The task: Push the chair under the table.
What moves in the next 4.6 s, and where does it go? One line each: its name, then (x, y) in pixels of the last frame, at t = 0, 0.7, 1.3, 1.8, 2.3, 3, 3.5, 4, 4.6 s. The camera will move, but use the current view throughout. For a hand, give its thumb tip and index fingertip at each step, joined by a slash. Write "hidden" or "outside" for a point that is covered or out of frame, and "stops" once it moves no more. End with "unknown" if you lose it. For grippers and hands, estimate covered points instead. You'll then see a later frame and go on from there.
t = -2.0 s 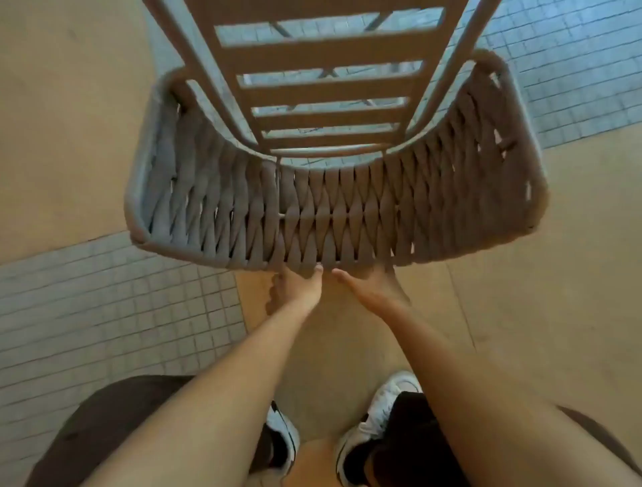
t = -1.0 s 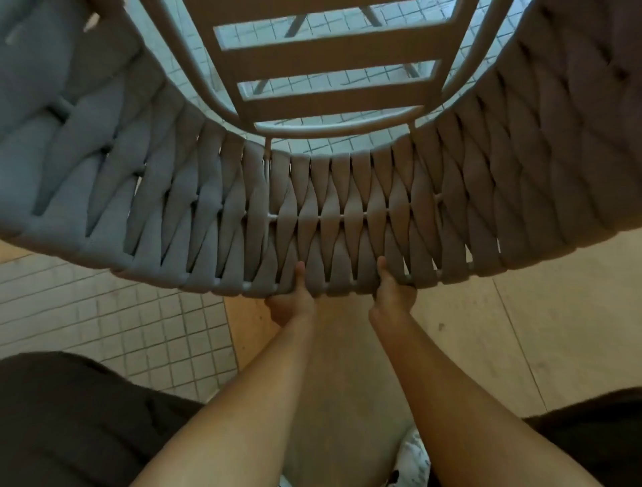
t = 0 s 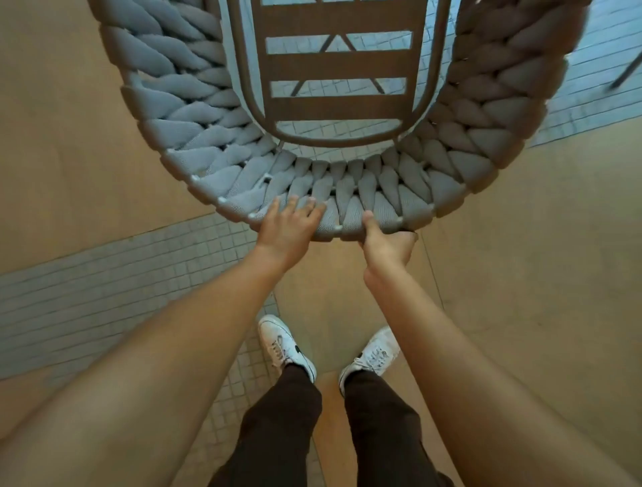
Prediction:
woven chair with slatted seat: (339, 100) outside outside outside outside outside outside outside outside
left hand: (300, 223)/(320, 195) (270, 96)/(275, 70) (291, 15)/(275, 3) outside outside outside outside outside outside
right hand: (367, 212)/(392, 225) (295, 99)/(329, 85) (297, 29)/(333, 17) outside outside outside outside outside outside

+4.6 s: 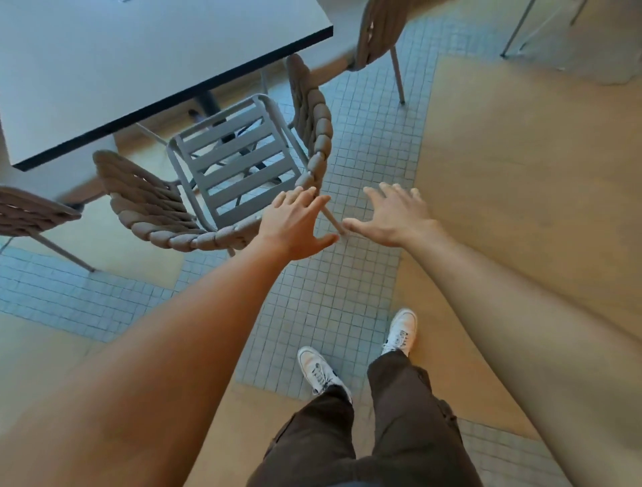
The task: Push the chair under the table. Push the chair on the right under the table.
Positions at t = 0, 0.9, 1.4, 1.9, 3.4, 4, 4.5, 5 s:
woven chair with grey cushion: (359, 28) (359, 28) (359, 28) (359, 28) (359, 28) outside outside outside
left hand: (340, 233)/(328, 191) (508, 101)/(481, 66) (515, 10)/outside outside outside outside outside outside
right hand: (343, 219)/(369, 185) (533, 96)/(546, 67) (538, 4)/outside outside outside outside outside outside

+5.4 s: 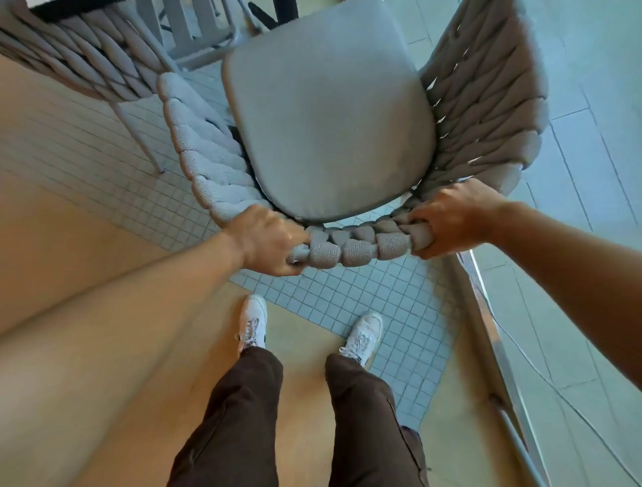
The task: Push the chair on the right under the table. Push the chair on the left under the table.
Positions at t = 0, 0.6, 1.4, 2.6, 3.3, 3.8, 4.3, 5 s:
woven chair with grey cushion: (341, 125) (353, 139) (344, 125) (315, 125) (315, 125) (315, 125) (315, 125) hidden
left hand: (306, 258)/(302, 237) (359, 306)/(353, 236) (379, 253)/(351, 230) (82, 247)/(73, 203) outside outside outside outside
right hand: (410, 250)/(410, 225) (408, 277)/(420, 250) (402, 242)/(413, 222) (113, 238)/(160, 197) outside outside outside outside

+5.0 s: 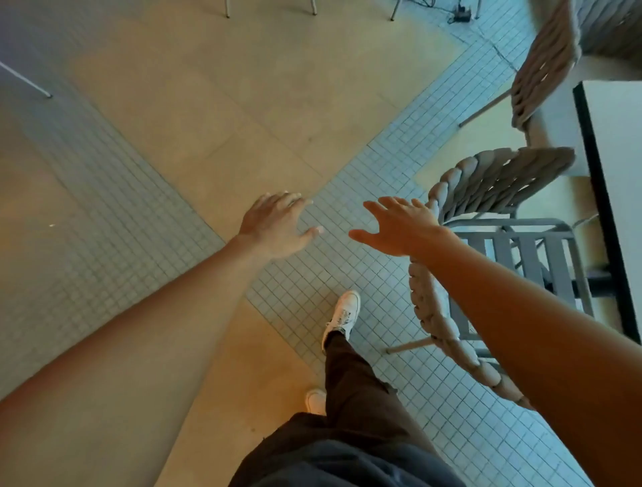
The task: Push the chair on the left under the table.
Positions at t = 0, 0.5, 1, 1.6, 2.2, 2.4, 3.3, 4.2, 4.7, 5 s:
woven chair with grey cushion: (582, 65) (582, 65) (582, 65) (582, 65) (582, 65) (582, 65) (582, 65) (636, 36) (634, 28) (633, 31)
left hand: (321, 227)/(307, 196) (365, 106)/(356, 85) (403, 19)/(404, 4) outside outside outside outside outside outside outside
right hand: (351, 231)/(367, 197) (389, 119)/(409, 101) (421, 33)/(452, 31) outside outside outside outside/(575, 15) outside/(568, 1) outside outside

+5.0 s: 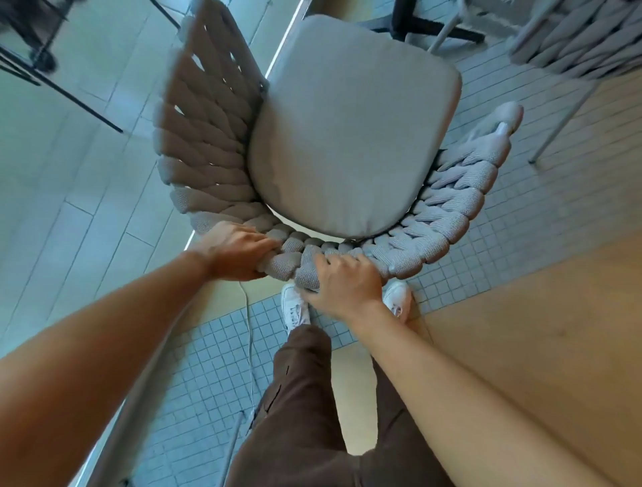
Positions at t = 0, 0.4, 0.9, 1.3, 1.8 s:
woven chair with grey cushion: (336, 141) (336, 133) (342, 106) (344, 94) (344, 86)
left hand: (272, 271)/(279, 247) (263, 250)/(271, 234) (264, 205)/(273, 191) (278, 210)/(289, 179) (285, 194)/(290, 167)
right hand: (297, 285)/(324, 256) (294, 271)/(322, 257) (298, 225)/(325, 210) (293, 212)/(326, 199) (294, 199)/(324, 189)

